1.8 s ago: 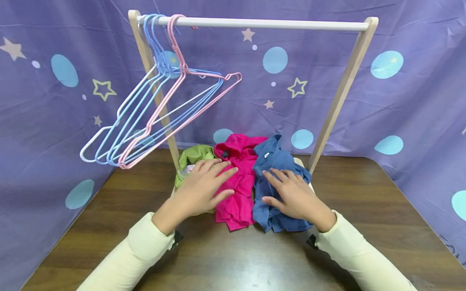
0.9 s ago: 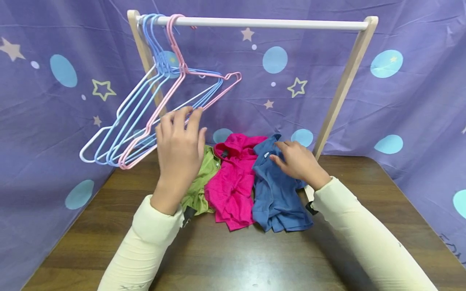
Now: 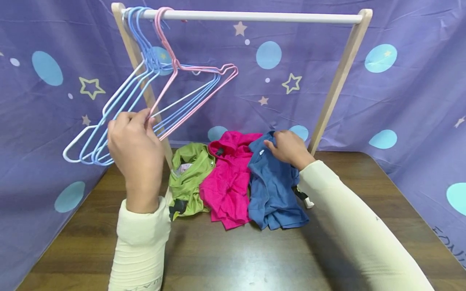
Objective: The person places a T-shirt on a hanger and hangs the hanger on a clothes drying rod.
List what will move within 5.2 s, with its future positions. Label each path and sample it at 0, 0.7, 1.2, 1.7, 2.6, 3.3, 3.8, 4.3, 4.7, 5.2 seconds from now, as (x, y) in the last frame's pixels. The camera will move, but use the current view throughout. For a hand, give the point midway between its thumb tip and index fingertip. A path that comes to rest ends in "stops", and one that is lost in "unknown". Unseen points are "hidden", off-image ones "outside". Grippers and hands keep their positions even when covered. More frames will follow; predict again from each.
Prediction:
pink wire hanger: (176, 89) (175, 87) (183, 81) (205, 95) (226, 114) (231, 124) (231, 123) (235, 121) (230, 120) (230, 120)
left hand: (144, 113) (139, 110) (145, 106) (163, 114) (181, 127) (187, 134) (189, 136) (194, 136) (188, 136) (188, 136)
right hand: (265, 144) (266, 146) (269, 148) (272, 147) (276, 137) (275, 126) (271, 125) (257, 127) (270, 121) (263, 119)

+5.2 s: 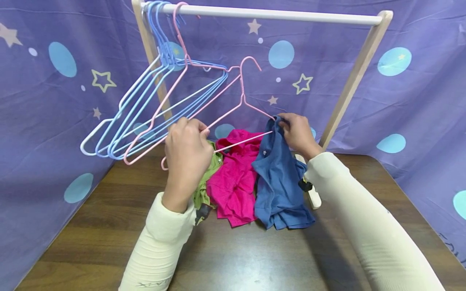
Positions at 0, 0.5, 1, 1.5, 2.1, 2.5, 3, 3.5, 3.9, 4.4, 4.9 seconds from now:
pink wire hanger: (242, 118) (244, 119) (247, 118) (249, 119) (252, 116) (255, 116) (259, 119) (263, 122) (267, 125) (269, 128) (271, 129)
left hand: (200, 132) (201, 132) (204, 133) (207, 132) (208, 130) (211, 131) (214, 132) (219, 135) (223, 137) stops
right hand: (273, 119) (268, 120) (266, 117) (263, 114) (264, 109) (262, 107) (263, 109) (265, 111) (268, 113) (270, 119) (274, 120)

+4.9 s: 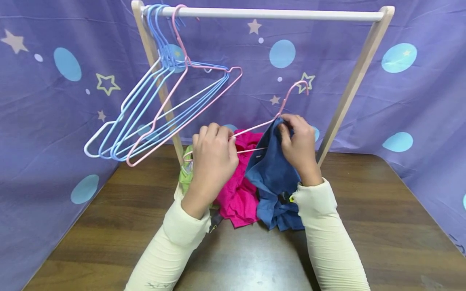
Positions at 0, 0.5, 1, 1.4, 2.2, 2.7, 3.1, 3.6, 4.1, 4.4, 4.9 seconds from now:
pink wire hanger: (272, 129) (274, 129) (279, 126) (281, 126) (281, 125) (286, 124) (289, 123) (291, 121) stops
blue T-shirt: (275, 175) (275, 174) (278, 173) (279, 173) (280, 173) (277, 173) (271, 174) (263, 174) (256, 171) (255, 169) (254, 168)
left hand: (227, 138) (241, 139) (259, 158) (260, 160) (268, 173) (251, 176) (240, 167) (225, 154) (216, 140) (215, 133) (213, 134)
right hand: (275, 120) (276, 120) (282, 117) (284, 116) (285, 115) (290, 115) (294, 114) (295, 114) stops

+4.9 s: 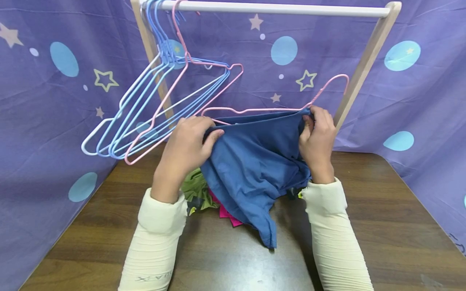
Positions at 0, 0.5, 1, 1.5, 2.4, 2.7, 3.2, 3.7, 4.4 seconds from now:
pink wire hanger: (296, 120) (293, 124) (285, 129) (289, 127) (285, 128) (285, 128) (283, 127) (280, 127) (271, 129)
left hand: (213, 132) (214, 134) (225, 143) (215, 132) (210, 137) (212, 136) (218, 134) (218, 126) (226, 126)
right hand: (300, 111) (296, 113) (287, 115) (290, 115) (287, 115) (287, 115) (285, 114) (282, 113) (271, 117)

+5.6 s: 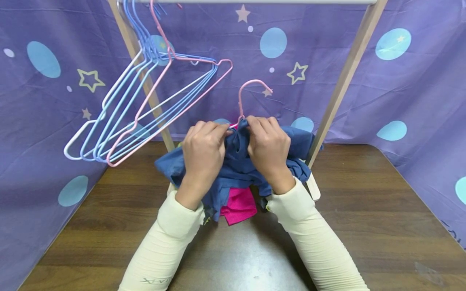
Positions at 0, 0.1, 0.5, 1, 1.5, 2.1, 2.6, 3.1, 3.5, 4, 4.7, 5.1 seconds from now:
pink wire hanger: (241, 132) (241, 132) (253, 128) (263, 124) (265, 123) (273, 118) (276, 117) (266, 121) (261, 123) (250, 126) (241, 120) (229, 115)
blue T-shirt: (237, 164) (237, 164) (237, 163) (235, 160) (230, 160) (219, 159) (224, 158) (229, 161) (231, 162) (230, 165) (228, 163) (228, 161)
left hand: (223, 125) (224, 125) (220, 129) (195, 132) (172, 145) (138, 129) (152, 134) (176, 131) (187, 133) (200, 132) (187, 127) (177, 125)
right hand: (244, 120) (245, 120) (254, 116) (264, 112) (265, 111) (272, 107) (275, 106) (265, 110) (261, 111) (250, 116) (251, 115) (279, 112)

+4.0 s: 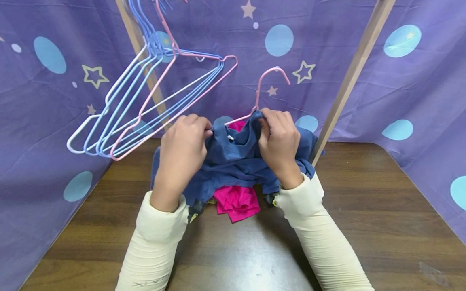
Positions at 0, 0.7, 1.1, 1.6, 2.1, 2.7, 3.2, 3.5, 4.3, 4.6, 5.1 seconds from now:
pink wire hanger: (255, 124) (246, 118) (234, 112) (226, 108) (226, 107) (222, 108) (223, 107) (224, 106) (230, 107) (232, 107) (249, 119)
left hand: (204, 129) (192, 125) (182, 122) (176, 120) (175, 120) (173, 122) (175, 122) (175, 122) (178, 120) (180, 121) (196, 125)
right hand: (255, 114) (256, 113) (284, 110) (289, 111) (290, 111) (286, 125) (290, 123) (294, 118) (290, 112) (288, 108) (264, 112)

